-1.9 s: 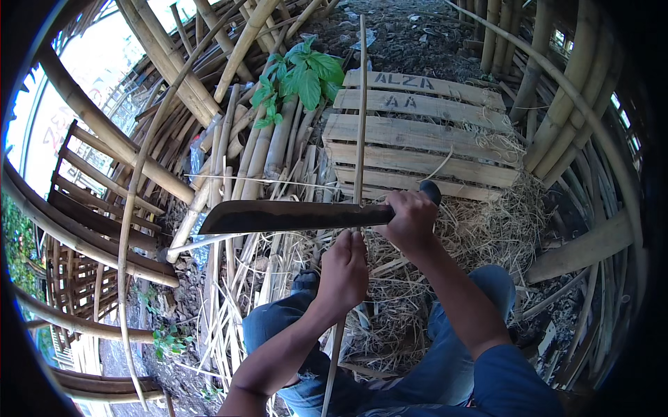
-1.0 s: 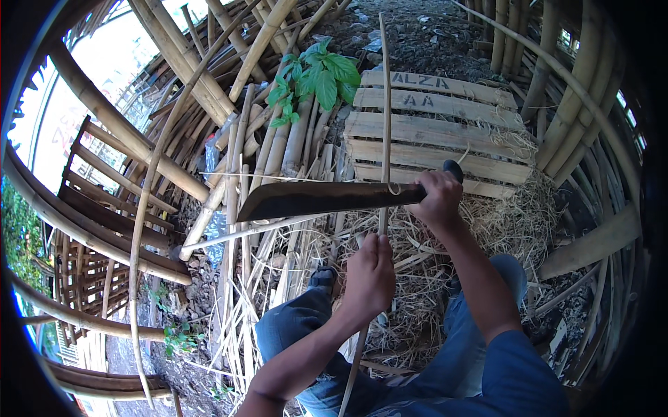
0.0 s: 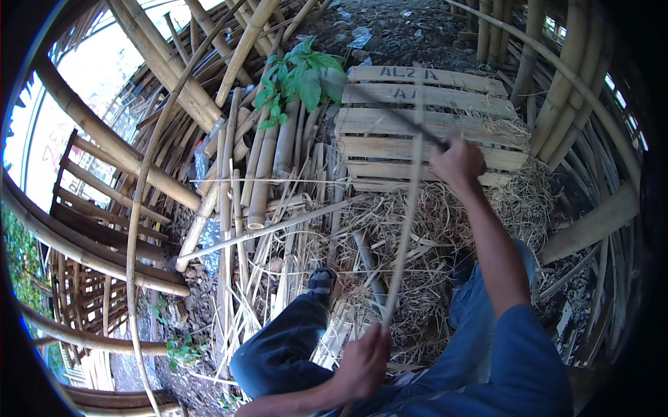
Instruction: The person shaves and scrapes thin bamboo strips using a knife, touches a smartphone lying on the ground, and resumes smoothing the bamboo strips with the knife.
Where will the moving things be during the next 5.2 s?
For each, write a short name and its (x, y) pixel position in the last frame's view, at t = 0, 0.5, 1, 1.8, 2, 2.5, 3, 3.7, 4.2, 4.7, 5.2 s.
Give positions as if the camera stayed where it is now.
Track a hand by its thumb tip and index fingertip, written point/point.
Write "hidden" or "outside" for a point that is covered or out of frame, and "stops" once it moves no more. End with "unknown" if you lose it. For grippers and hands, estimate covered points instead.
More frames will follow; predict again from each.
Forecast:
machete with dark handle: (395, 113) (430, 105) (355, 206) (426, 135) (518, 121) (392, 170) (421, 131) (440, 113) (442, 126) (430, 136) (494, 89)
long thin bamboo strip: (402, 255) (381, 239) (407, 231) (421, 242) (424, 261) (414, 244) (426, 241) (399, 242) (411, 269) (392, 287) (414, 306)
left hand: (386, 332)/(384, 346) (370, 312)/(373, 329) (399, 296)/(397, 311) (394, 333)/(388, 340) (376, 381)/(373, 387) (392, 323)/(389, 330) (398, 347)/(396, 348) (347, 367)/(352, 366) (355, 386)/(361, 390) (351, 400)/(355, 397) outside
right hand: (438, 149)/(444, 152) (450, 174)/(455, 182) (428, 209)/(441, 197) (479, 154)/(487, 153) (515, 142)/(519, 146) (463, 192)/(470, 194) (475, 168)/(486, 169) (489, 161)/(494, 163) (488, 157)/(497, 155) (483, 161)/(489, 160) (513, 146)/(516, 149)

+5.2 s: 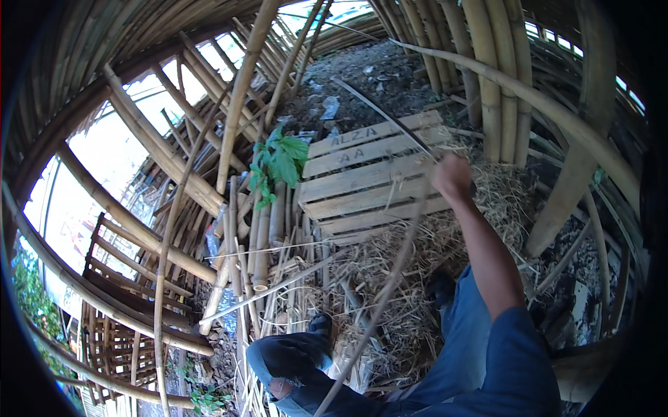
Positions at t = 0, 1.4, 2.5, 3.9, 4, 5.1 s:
machete with dark handle: (402, 128) (329, 172) (286, 214) (302, 237) (305, 222) (340, 177)
long thin bamboo strip: (372, 325) (326, 252) (326, 261) (331, 259) (334, 258) (353, 265)
left hand: outside (320, 256)/(336, 267) (325, 266)/(330, 281) (328, 268)/(328, 294) (330, 269)/(330, 295) (345, 286)/(340, 315)
right hand: (436, 168)/(441, 169) (352, 215)/(371, 225) (340, 211)/(343, 221) (349, 209)/(357, 216) (355, 202)/(362, 208) (387, 173)/(393, 183)

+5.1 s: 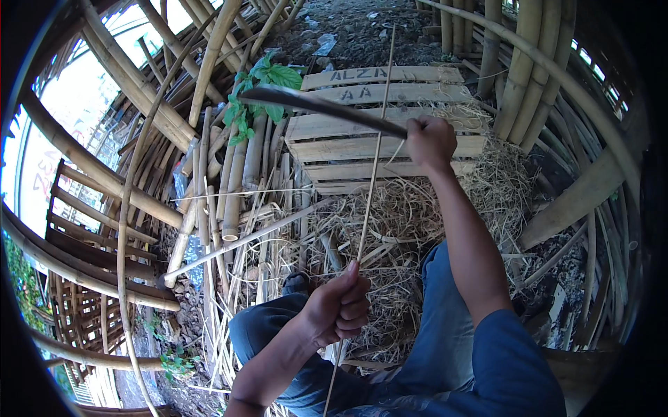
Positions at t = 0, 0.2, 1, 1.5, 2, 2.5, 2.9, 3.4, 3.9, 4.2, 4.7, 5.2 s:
machete with dark handle: (350, 115) (363, 114) (461, 121) (504, 108) (351, 163) (317, 267) (330, 270) (334, 241) (338, 252) (338, 258) (349, 230) (349, 243)
long thin bamboo strip: (363, 235) (366, 242) (378, 298) (347, 278) (331, 263) (347, 240) (352, 245) (351, 262) (353, 268) (348, 270) (355, 259) (349, 262)
left hand: (350, 261)/(342, 300) (352, 270)/(344, 307) (353, 327)/(339, 357) (316, 335)/(308, 362) (324, 309)/(319, 345) (335, 302)/(347, 342) (342, 307)/(349, 332) (344, 319)/(346, 342) (340, 328)/(342, 351) (338, 322)/(338, 345) (337, 327)/(337, 350) (335, 329)/(336, 350)
right hand: (411, 122)/(414, 135) (427, 117)/(427, 128) (489, 137)/(494, 143) (511, 124)/(508, 141) (363, 223)/(377, 229) (353, 284)/(387, 257) (356, 284)/(394, 261) (369, 256)/(404, 233) (373, 263)/(409, 246) (372, 265)/(415, 234) (385, 242)/(425, 226) (387, 247)/(424, 228)

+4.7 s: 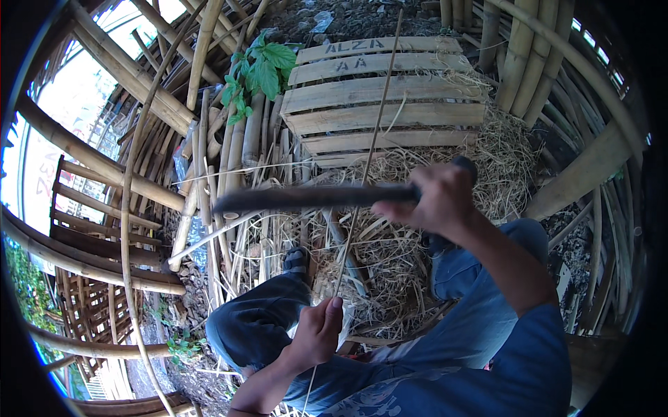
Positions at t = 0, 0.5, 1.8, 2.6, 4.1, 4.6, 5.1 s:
machete with dark handle: (344, 196) (344, 208) (378, 140) (386, 75) (299, 244) (309, 227) (419, 45)
long thin bamboo strip: (353, 227) (347, 231) (327, 261) (316, 239) (327, 208) (334, 195) (333, 238)
left hand: (336, 299)/(337, 324) (333, 301)/(336, 324) (289, 377)/(287, 387) (283, 304)/(294, 343) (323, 278)/(341, 296) (324, 285)/(340, 309) (310, 344)/(329, 365)
right hand: (382, 207)/(424, 192) (384, 211)/(423, 193) (427, 155)/(454, 147) (407, 144)/(418, 165) (355, 252)/(381, 204) (370, 234)/(397, 178) (455, 95)/(464, 115)

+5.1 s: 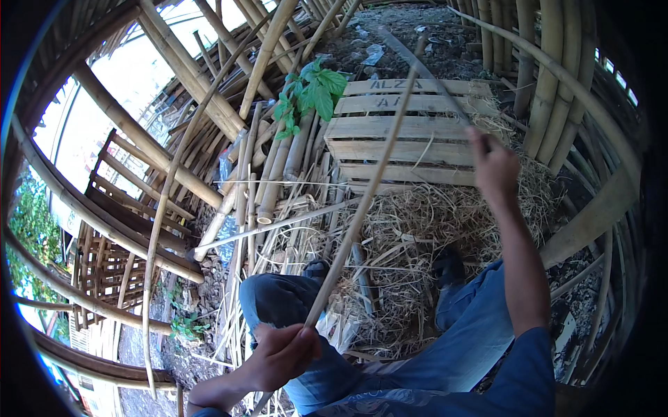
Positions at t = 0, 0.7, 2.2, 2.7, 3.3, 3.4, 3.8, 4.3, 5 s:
machete with dark handle: (444, 92) (335, 233) (342, 193) (379, 179) (388, 172) (379, 186) (384, 188) (387, 211) (480, 112)
long thin bamboo strip: (349, 240) (354, 215) (306, 270) (330, 284) (333, 291) (328, 298) (333, 312) (347, 312) (290, 275)
left hand: (309, 324)/(320, 349) (336, 303)/(337, 311) (279, 359)/(283, 366) (290, 383)/(292, 377) (292, 387)/(292, 396) (294, 384)/(293, 394) (297, 391)/(299, 403) (302, 398)/(303, 407) (258, 360)/(264, 360)
right hand: (469, 137)/(477, 156) (384, 243)/(421, 221) (395, 210)/(424, 205) (411, 192)/(441, 191) (419, 195)/(448, 185) (409, 211)/(438, 203) (412, 209)/(440, 203) (427, 196)/(452, 185) (482, 141)/(480, 177)

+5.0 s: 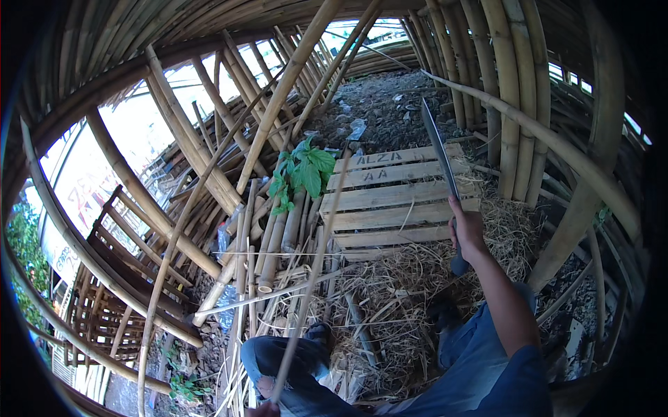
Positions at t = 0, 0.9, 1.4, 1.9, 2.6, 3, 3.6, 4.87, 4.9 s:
machete with dark handle: (447, 172) (388, 185) (356, 190) (373, 190) (382, 178) (392, 163) (319, 213) (346, 217) (338, 230)
long thin bamboo strip: (297, 332) (302, 184) (343, 191) (355, 197) (359, 209) (311, 182) (331, 268) (359, 266) (357, 264)
left hand: (271, 408)/(275, 409) (288, 195)/(293, 191) (346, 166)/(354, 155) (352, 167)/(357, 154) (360, 151)/(363, 157) (346, 120)/(348, 127) (338, 238)/(340, 252) (355, 273)/(368, 283) (353, 272)/(366, 282)
right hand: (451, 196)/(454, 226) (370, 204)/(363, 214) (342, 228)/(341, 236) (365, 204)/(351, 217) (355, 206)/(358, 211) (371, 192)/(376, 206) (363, 241)/(366, 237) (385, 231)/(391, 234) (379, 238)/(387, 239)

